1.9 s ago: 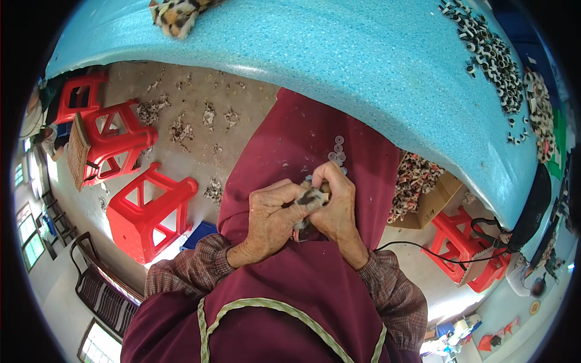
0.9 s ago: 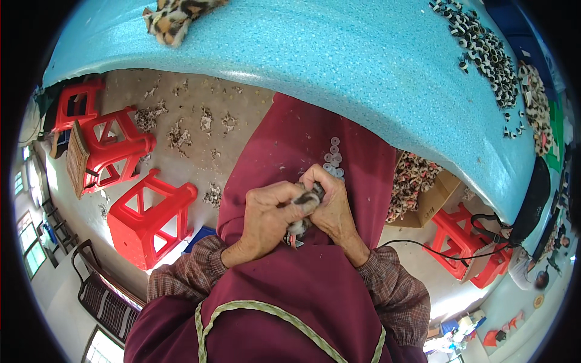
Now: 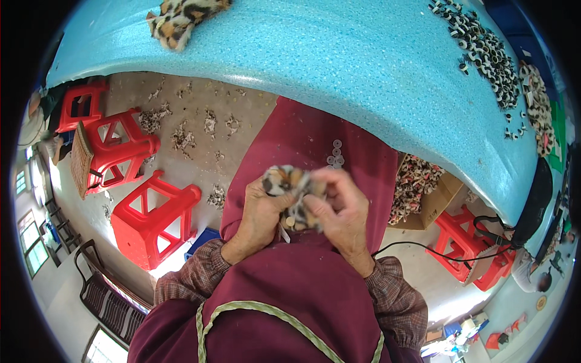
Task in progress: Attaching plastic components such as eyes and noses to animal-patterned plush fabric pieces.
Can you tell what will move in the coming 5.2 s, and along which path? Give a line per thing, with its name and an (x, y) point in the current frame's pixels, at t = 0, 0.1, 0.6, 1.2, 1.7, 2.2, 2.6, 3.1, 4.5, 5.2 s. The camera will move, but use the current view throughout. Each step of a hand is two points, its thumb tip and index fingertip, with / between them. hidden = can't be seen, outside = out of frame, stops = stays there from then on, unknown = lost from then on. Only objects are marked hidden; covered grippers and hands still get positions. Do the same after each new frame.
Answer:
leopard-print plush piece with tan loop: (294, 197) (298, 192) (298, 195) (305, 205) (312, 195) (305, 198) (304, 199) (304, 202) (302, 182) (303, 187)
plastic toy eye: hidden hidden hidden hidden hidden hidden hidden hidden (421, 141) (321, 191)
left hand: (297, 192)/(299, 177) (296, 185)/(298, 170) (300, 196)/(300, 177) (301, 195)/(305, 180) (318, 224)/(310, 186) (293, 182)/(313, 185) (296, 179)/(315, 180) (300, 185)/(316, 188) (295, 165)/(313, 160) (308, 188)/(312, 174)
right hand: (311, 198)/(313, 187) (324, 188)/(330, 178) (309, 204)/(318, 202) (322, 189)/(321, 181) (328, 187)/(326, 177) (326, 185)/(324, 182) (328, 182)/(323, 187) (328, 178)/(325, 183) (426, 144)/(425, 132) (325, 192)/(323, 184)

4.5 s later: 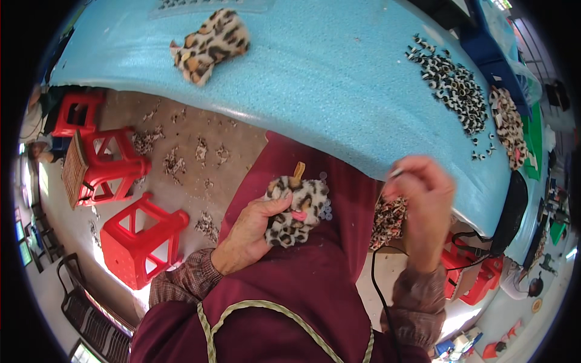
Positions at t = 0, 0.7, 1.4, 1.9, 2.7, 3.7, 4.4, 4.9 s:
leopard-print plush piece with tan loop: (295, 209) (296, 213) (297, 258) (289, 267) (284, 261) (298, 266) (298, 255) (298, 254)
plastic toy eye: (396, 172) (311, 216) (314, 243) hidden hidden hidden hidden hidden
left hand: (290, 193)/(304, 190) (301, 214)/(303, 201) (298, 261)/(305, 243) (297, 274)/(291, 254) (283, 271)/(281, 252) (291, 264)/(301, 254) (289, 256)/(299, 241) (290, 258)/(299, 239)
right hand: (400, 175)/(399, 165) (315, 217)/(314, 210) (313, 244)/(310, 236) (303, 274)/(311, 267) (296, 281)/(295, 278) (330, 198)/(327, 195) (329, 177)/(327, 169) (324, 178)/(322, 171)

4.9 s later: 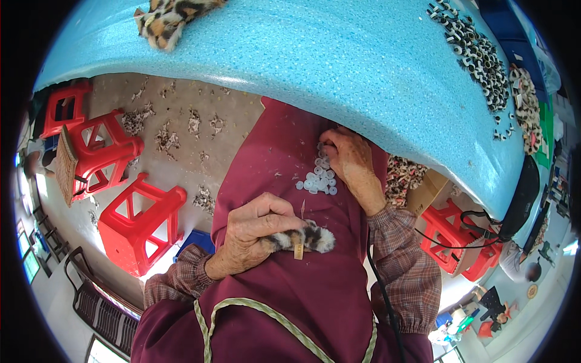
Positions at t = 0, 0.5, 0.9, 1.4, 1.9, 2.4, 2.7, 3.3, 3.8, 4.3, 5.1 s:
leopard-print plush piece with tan loop: (301, 240) (297, 247) (294, 253) (291, 249) (291, 234) (290, 237) (297, 214) (294, 211) (283, 198) (286, 191) (280, 195)
translucent plastic washer: hidden (293, 204) (294, 225) (293, 224) hidden hidden hidden hidden hidden hidden hidden
left hand: (292, 243)/(301, 222) (290, 249)/(298, 233) (288, 258)/(295, 240) (284, 254)/(293, 234) (289, 234)/(289, 205) (293, 232)/(293, 213) (291, 214)/(297, 200) (295, 218)/(301, 198) (284, 205)/(286, 188) (287, 194)/(289, 177) (284, 198)/(284, 177)
right hand: (326, 146)/(325, 139) (301, 195)/(299, 194) (300, 222)/(291, 213) (300, 227)/(294, 220) (302, 220)/(303, 213) (297, 236)/(306, 226) (315, 209)/(327, 203) (331, 180)/(322, 175) (454, 178)/(453, 172) (488, 138)/(493, 137) (484, 136)/(487, 128)

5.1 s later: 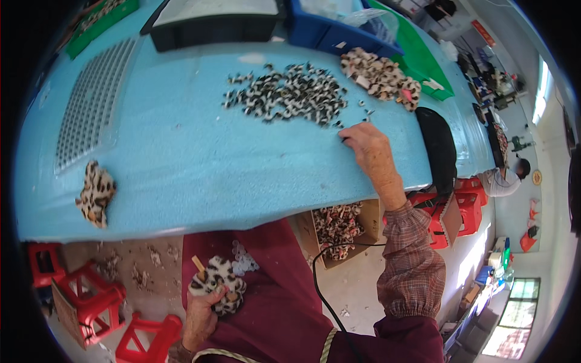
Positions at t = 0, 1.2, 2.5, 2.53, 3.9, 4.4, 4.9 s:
leopard-print plush piece with tan loop: (219, 284) (219, 283) (230, 310) (230, 312) (221, 320) (216, 308) (222, 303)
plastic toy eye: (344, 139) (233, 285) hidden hidden hidden hidden hidden
left hand: (221, 285)/(217, 271) (237, 292)/(225, 281) (227, 305)/(225, 297) (227, 307)/(226, 299) (225, 312)/(223, 307) (223, 304)/(212, 289) (221, 300)/(216, 287)
right hand: (351, 140)/(347, 133) (239, 284)/(235, 278) (244, 306)/(244, 301) (246, 305)/(246, 301) (227, 305)/(221, 297) (226, 298)/(222, 291) (228, 302)/(229, 294)

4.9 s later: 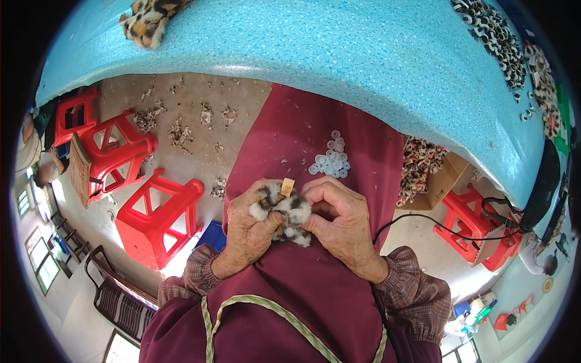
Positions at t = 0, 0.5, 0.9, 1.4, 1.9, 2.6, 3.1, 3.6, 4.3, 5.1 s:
leopard-print plush piece with tan loop: (285, 212) (288, 203) (294, 201) (304, 216) (316, 223) (312, 219) (312, 222) (308, 219) (284, 190) (296, 191)
plastic toy eye: hidden hidden (288, 189) (309, 213) (336, 218) (334, 205) (335, 210) (327, 211) (297, 186) (315, 180)
plastic toy eye: hidden hidden (302, 198) (325, 216) (348, 221) (347, 218) (347, 223) (324, 214) (294, 203) hidden
small black plastic toy nose: hidden hidden hidden hidden hidden hidden hidden hidden (512, 114) (506, 166)
left hand: (287, 209)/(285, 187) (289, 199)/(288, 184) (277, 179)/(294, 179) (292, 197)/(308, 191) (298, 216)/(321, 201) (296, 189)/(319, 200) (299, 198)/(318, 205) (299, 207)/(309, 205) (275, 178)/(285, 169) (284, 174)/(301, 173)
right hand: (294, 215)/(301, 205) (299, 203)/(304, 189) (321, 186)/(319, 180) (325, 193)/(324, 188) (335, 181)/(326, 179) (319, 181)/(317, 178) (322, 186)/(319, 182) (321, 184)/(318, 178) (522, 138)/(527, 130) (506, 174)/(508, 158)

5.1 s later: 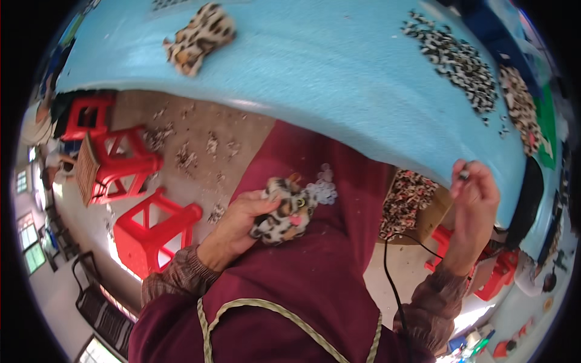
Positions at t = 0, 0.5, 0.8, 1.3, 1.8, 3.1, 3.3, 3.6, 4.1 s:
leopard-print plush piece with tan loop: (284, 211) (279, 220) (282, 223) (289, 226) (296, 230) (292, 262) (288, 257) (288, 262) (286, 254)
small black plastic toy nose: (464, 175) (305, 219) (299, 226) (304, 225) hidden hidden hidden hidden hidden
translucent plastic washer: hidden hidden hidden hidden hidden hidden (300, 192) (284, 240) (282, 236)
left hand: (275, 196)/(289, 197) (275, 202)/(289, 209) (283, 206)/(294, 212) (296, 223)/(299, 214) (298, 244)/(300, 219) (273, 267)/(282, 256) (272, 264)/(279, 252) (277, 263)/(281, 251) (275, 248)/(275, 239)
right hand: (466, 182)/(465, 168) (309, 222)/(305, 210) (303, 227)/(298, 214) (311, 225)/(311, 214) (317, 230)/(309, 222) (307, 186)/(307, 182) (303, 191)/(302, 185) (287, 239)/(282, 222) (290, 237)/(287, 222)

